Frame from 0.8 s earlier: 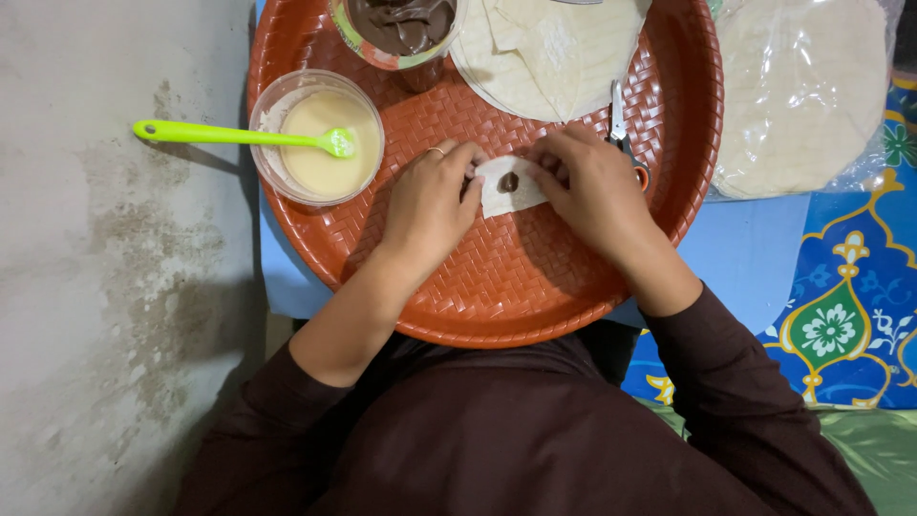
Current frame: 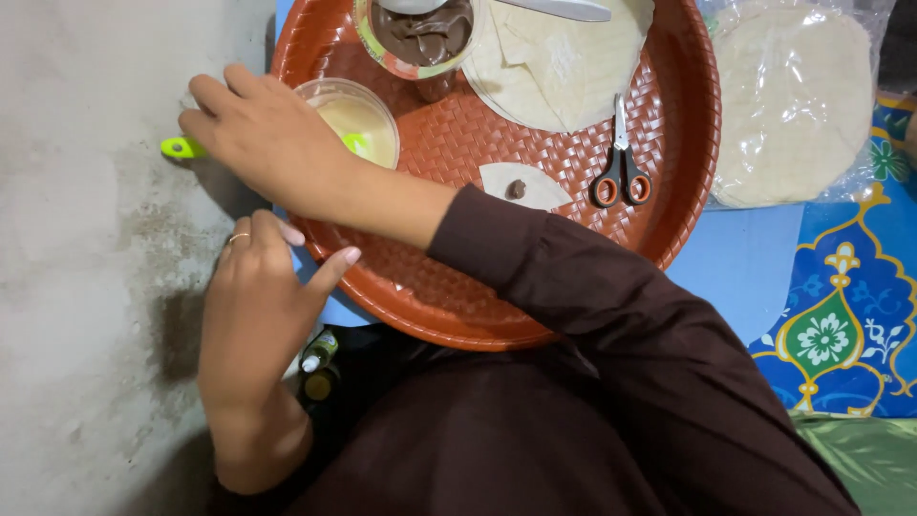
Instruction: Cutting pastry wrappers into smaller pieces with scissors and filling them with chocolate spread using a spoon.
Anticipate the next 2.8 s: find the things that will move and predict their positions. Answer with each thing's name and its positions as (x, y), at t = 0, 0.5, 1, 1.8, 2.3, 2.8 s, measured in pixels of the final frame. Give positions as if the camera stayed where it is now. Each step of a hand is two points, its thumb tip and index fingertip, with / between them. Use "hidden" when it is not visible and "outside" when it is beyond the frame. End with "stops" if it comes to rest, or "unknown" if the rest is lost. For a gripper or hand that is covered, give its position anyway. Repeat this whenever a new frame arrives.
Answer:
lime green plastic brush: (265, 145) (393, 159) (460, 201) (467, 200) (461, 211) (473, 178)
clear plastic tub of pale batter: (338, 139) (346, 143) (437, 191) (443, 195) (443, 198) (448, 201)
left hand: (348, 254)/(292, 244) (419, 190)/(282, 84) (458, 250)/(399, 110) (461, 259)/(400, 117) (461, 260)/(402, 117) (462, 266)/(408, 119)
right hand: (218, 144)/(202, 121) (403, 184)/(386, 163) (483, 224)/(471, 203) (488, 223)/(477, 206) (494, 227)/(472, 210) (487, 199)/(476, 189)

